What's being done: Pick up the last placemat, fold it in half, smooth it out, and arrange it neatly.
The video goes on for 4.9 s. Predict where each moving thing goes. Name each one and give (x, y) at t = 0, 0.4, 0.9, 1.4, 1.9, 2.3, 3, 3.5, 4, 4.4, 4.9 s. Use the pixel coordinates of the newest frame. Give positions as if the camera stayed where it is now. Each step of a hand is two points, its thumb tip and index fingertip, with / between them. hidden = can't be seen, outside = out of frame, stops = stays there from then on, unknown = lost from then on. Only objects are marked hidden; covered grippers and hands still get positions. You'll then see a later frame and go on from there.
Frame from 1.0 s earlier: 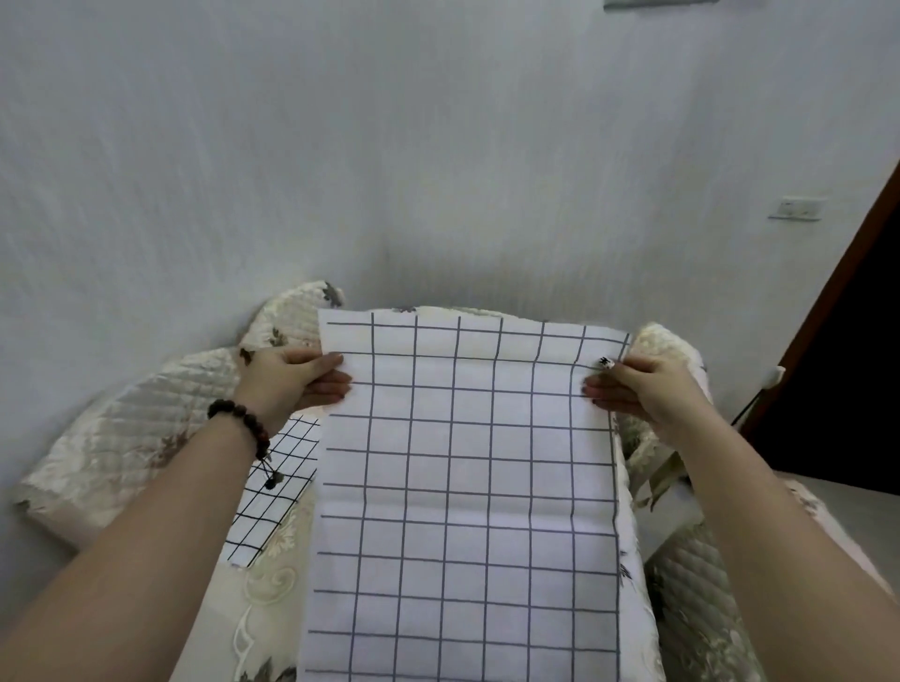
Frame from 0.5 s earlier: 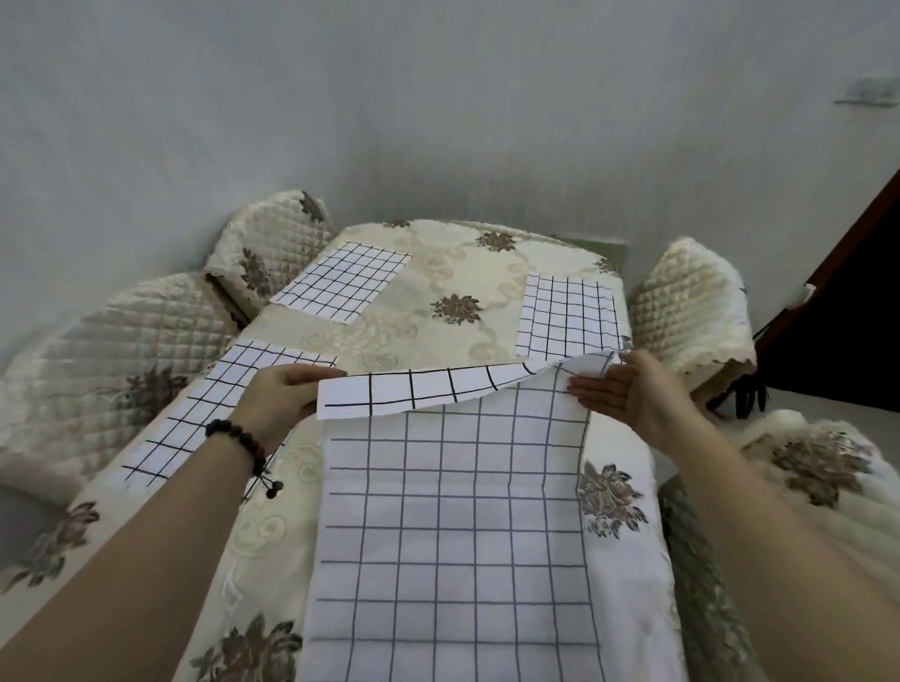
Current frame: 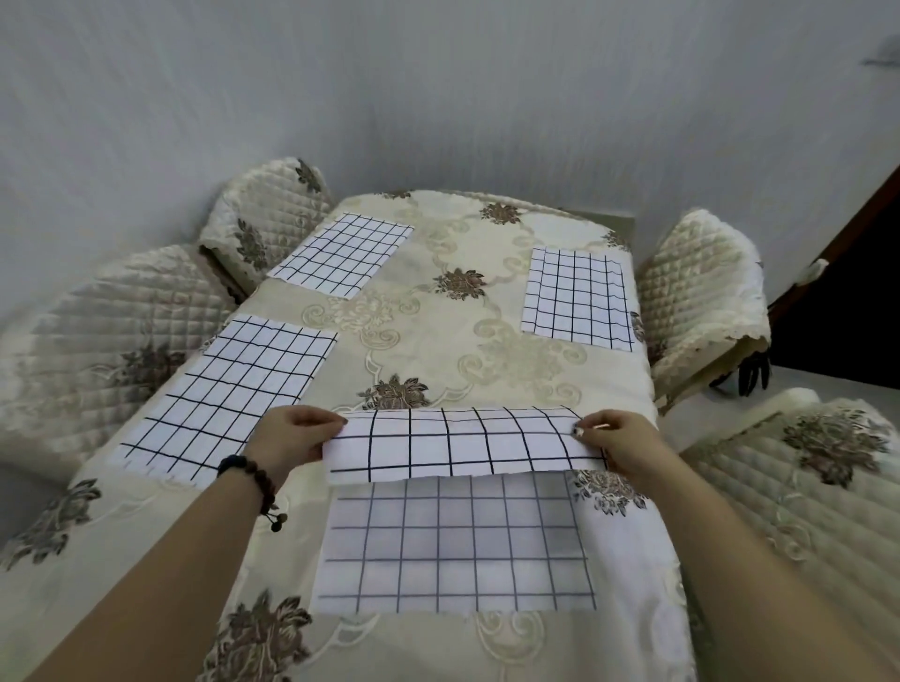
white grid-pattern placemat: (457, 492) (455, 507) (452, 520) (452, 522) (453, 522) (453, 522) (453, 522) (453, 522) (459, 521) (460, 529) (490, 528)
left hand: (340, 430)/(342, 425) (330, 514)/(334, 503) (329, 546)/(331, 533) (391, 474)/(394, 459) (446, 475)/(432, 434) (379, 470)/(361, 434) (384, 546)/(363, 503) (334, 575)/(298, 551) (333, 585)/(325, 595) (374, 617)/(379, 613) (388, 584)/(396, 596)
right hand: (575, 435)/(577, 432) (572, 532)/(580, 523) (575, 560)/(586, 548) (508, 487)/(506, 471) (481, 471)/(507, 434) (502, 479)/(521, 443) (518, 547)/(550, 503) (501, 581)/(496, 551) (423, 657)/(401, 659) (416, 619)/(397, 649) (477, 621)/(482, 623)

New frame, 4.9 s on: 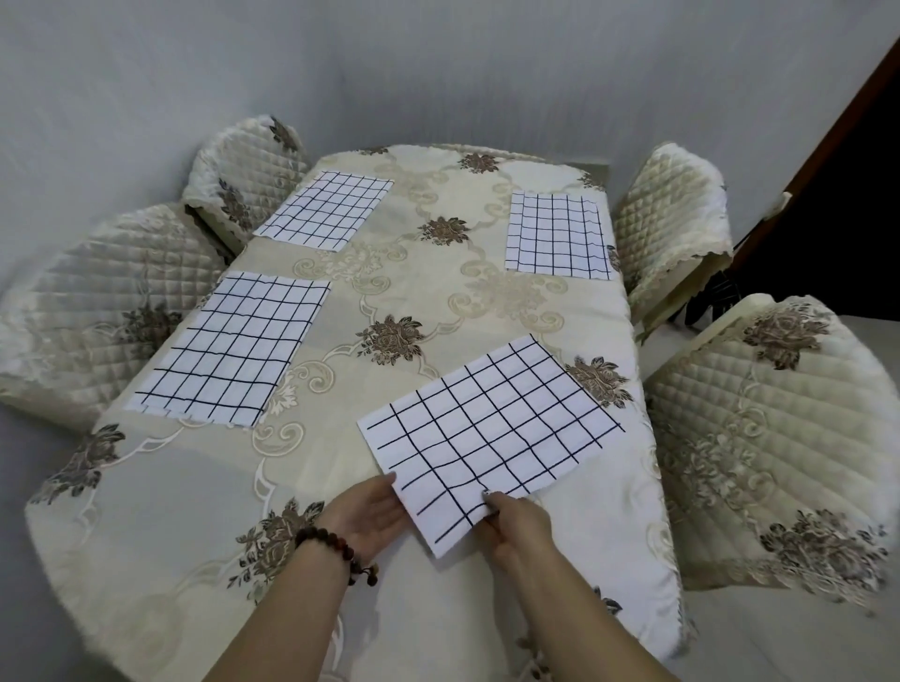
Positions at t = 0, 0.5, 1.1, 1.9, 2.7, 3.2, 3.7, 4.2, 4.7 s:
white grid-pattern placemat: (488, 436) (542, 434) (551, 412) (562, 411) (552, 409) stops
left hand: (402, 477)/(410, 488) (449, 428)/(452, 440) (484, 424)/(480, 432) (494, 430)/(490, 435) (474, 380)/(466, 382) (545, 346)/(521, 317) (531, 333)/(501, 306) (530, 461)/(500, 452) (521, 459)/(489, 448)
right hand: (482, 502)/(487, 504) (594, 490)/(591, 483) (619, 437)/(622, 439) (634, 448)/(641, 445) (641, 416)/(653, 416) (560, 341)/(563, 322) (598, 340)/(614, 318) (543, 467)/(553, 441) (598, 460)/(619, 422)

